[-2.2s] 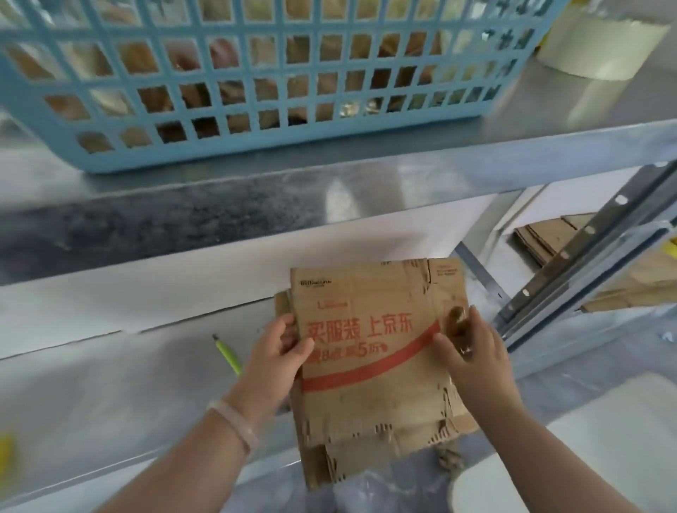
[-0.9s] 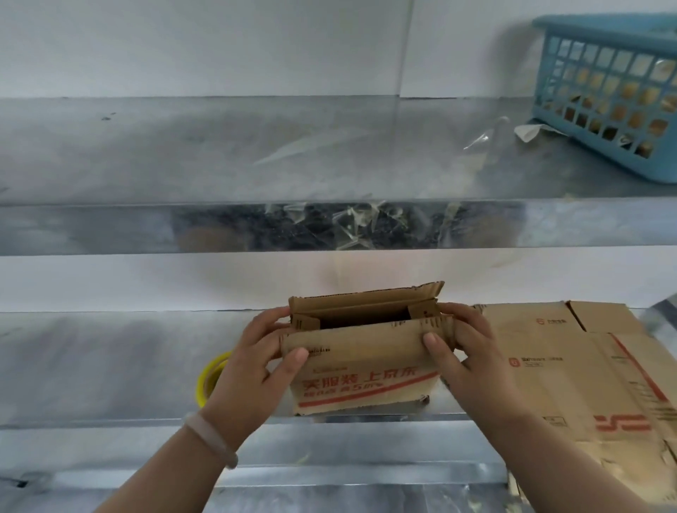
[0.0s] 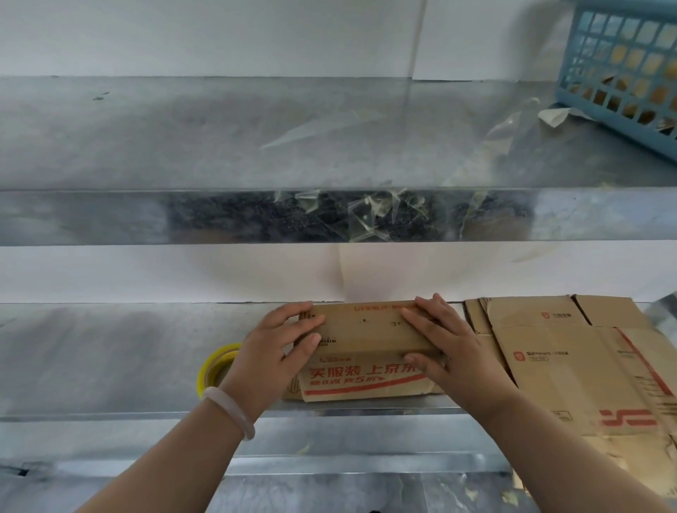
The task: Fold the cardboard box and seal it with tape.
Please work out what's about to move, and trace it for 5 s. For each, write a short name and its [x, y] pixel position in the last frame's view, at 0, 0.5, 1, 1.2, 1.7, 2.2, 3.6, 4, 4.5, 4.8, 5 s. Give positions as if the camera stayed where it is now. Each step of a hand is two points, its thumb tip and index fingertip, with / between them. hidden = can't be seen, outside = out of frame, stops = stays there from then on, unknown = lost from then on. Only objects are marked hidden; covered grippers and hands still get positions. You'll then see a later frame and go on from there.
yellow tape roll: [220, 371] [220, 371] [238, 344] [299, 288] [361, 309] [361, 309] [343, 306] [346, 308] [339, 308] stops
left hand: [318, 332]/[322, 316] [319, 350]/[329, 318] [237, 371]/[241, 354] [290, 311]/[300, 296] [386, 303]/[391, 306] [394, 303]/[393, 301] [413, 293]/[385, 291] [443, 299]/[403, 298] [428, 288]/[384, 309] [446, 290]/[387, 307] [443, 293]/[391, 312]
right hand: [408, 352]/[401, 310] [404, 353]/[396, 316] [404, 351]/[396, 317] [402, 351]/[395, 318] [416, 292]/[397, 305] [432, 283]/[426, 301] [466, 288]/[470, 295] [475, 309]/[477, 315] [466, 319]/[467, 323] [448, 329]/[444, 333] [441, 327]/[441, 333]

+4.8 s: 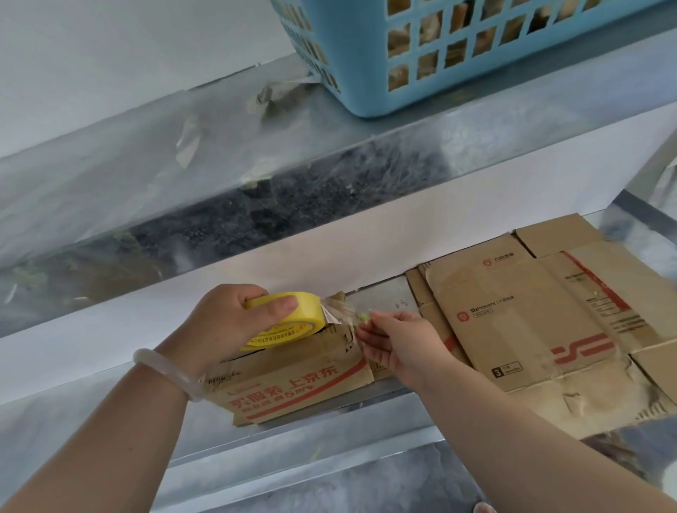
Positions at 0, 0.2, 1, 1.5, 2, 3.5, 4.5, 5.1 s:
small cardboard box with red Chinese print: [294, 370] [294, 370] [290, 366] [283, 368] [277, 372] [273, 371] [267, 369] [265, 370]
yellow tape roll: [284, 320] [285, 320] [280, 318] [277, 318] [261, 320] [257, 318] [174, 340] [152, 374]
left hand: [305, 292]/[270, 322] [305, 295]/[272, 326] [293, 296]/[283, 326] [298, 293]/[267, 324] [280, 311]/[265, 314] [275, 306]/[275, 292] [199, 342]/[179, 326] [173, 360]/[156, 365]
right hand: [367, 314]/[367, 319] [362, 313]/[366, 319] [358, 338]/[359, 320] [308, 357]/[317, 298] [309, 352]/[316, 303] [299, 346]/[310, 311] stops

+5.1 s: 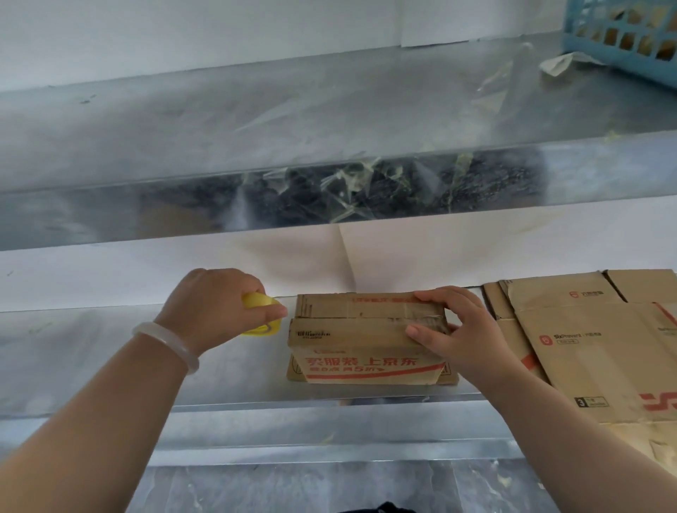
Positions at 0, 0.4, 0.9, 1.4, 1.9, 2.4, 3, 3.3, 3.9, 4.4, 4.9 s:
yellow tape roll: [260, 314] [264, 320] [266, 331] [268, 334] [265, 336] [244, 344] [259, 351] [270, 352] [259, 351] stops
left hand: [289, 306]/[258, 307] [290, 309]/[265, 315] [291, 314]/[275, 323] [292, 314]/[278, 325] [293, 315]/[283, 321] [276, 336]/[287, 308] [277, 312]/[290, 320] [295, 314]/[296, 324] [281, 322]/[284, 313] [282, 344]/[290, 311] [278, 346]/[279, 328]
right hand: [406, 329]/[416, 296] [410, 329]/[415, 297] [413, 327]/[404, 294] [384, 347]/[384, 310] [312, 356]/[311, 317] [317, 356]/[310, 314] [315, 360]/[310, 316] stops

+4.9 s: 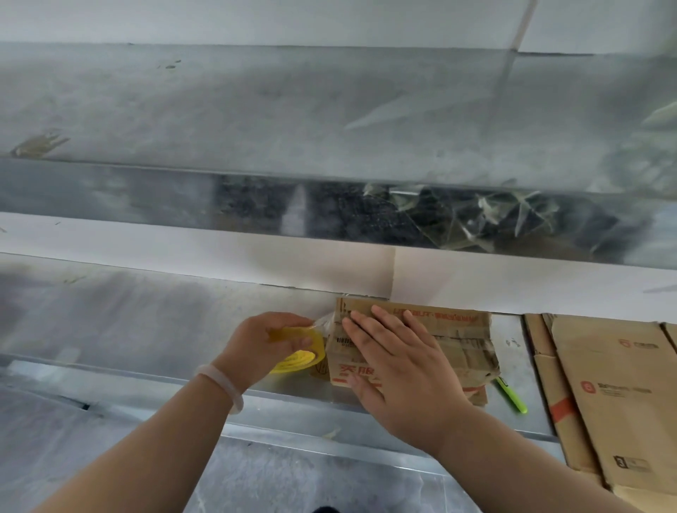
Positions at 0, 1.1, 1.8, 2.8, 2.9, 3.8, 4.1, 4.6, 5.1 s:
yellow tape roll: [295, 350] [311, 350] [308, 348] [301, 334] [297, 327] [255, 332] stops
green utility knife: [511, 396] [542, 396] [299, 340] [300, 329] [290, 326] [504, 403] stops
left hand: [309, 343]/[315, 326] [321, 346]/[326, 338] [316, 334]/[320, 330] [305, 329]/[303, 327] [298, 325]/[297, 323] [314, 301]/[323, 339] [328, 303]/[334, 333] [331, 313]/[329, 340] [327, 320]/[331, 332]
right hand: [349, 369]/[350, 323] [527, 426]/[538, 412] [316, 392]/[322, 331] [321, 386]/[316, 325] [312, 382]/[303, 328] [516, 371]/[503, 347] [497, 315]/[474, 325] [497, 311]/[475, 320] [494, 305]/[478, 319]

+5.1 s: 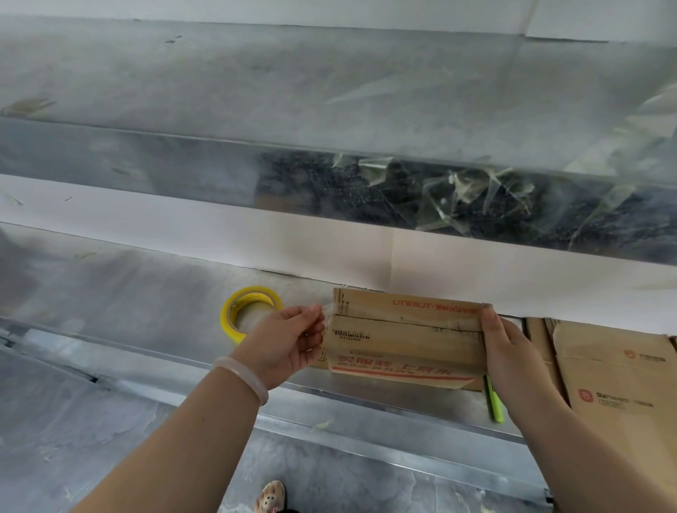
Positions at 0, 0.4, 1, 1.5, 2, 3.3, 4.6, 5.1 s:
small cardboard box with red Chinese print: [407, 337] [406, 336] [402, 336] [397, 335] [397, 334] [396, 349] [387, 314] [391, 319]
yellow tape roll: [252, 314] [252, 314] [252, 314] [252, 314] [252, 314] [252, 314] [274, 314] [295, 337]
left hand: [320, 307]/[323, 319] [332, 305]/[338, 323] [357, 282]/[334, 274] [349, 292]/[328, 268] [382, 342]/[389, 314] [404, 420]/[391, 309] [266, 324]/[271, 320] [288, 348]/[303, 325]
right hand: [490, 304]/[473, 316] [486, 301]/[469, 316] [449, 294]/[447, 310] [454, 308]/[448, 321] [423, 357]/[416, 324] [444, 369]/[463, 307] [366, 351]/[361, 302] [300, 333]/[303, 290]

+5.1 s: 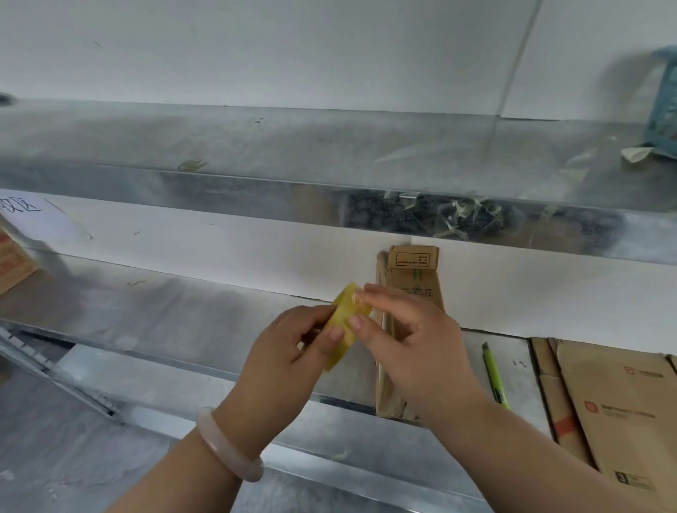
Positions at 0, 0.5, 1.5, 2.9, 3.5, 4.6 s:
yellow tape roll: [344, 324] [353, 335] [332, 350] [363, 352] stops
left hand: [344, 324]/[352, 312] [365, 327]/[348, 328] [366, 367]/[324, 361] [393, 361]/[366, 348] [393, 355]/[371, 347] [394, 353]/[370, 345]
right hand: [349, 319]/[350, 288] [386, 316]/[389, 323] [443, 338]/[442, 345] [467, 369]/[467, 374] [450, 364]/[447, 371] [420, 351]/[420, 326]

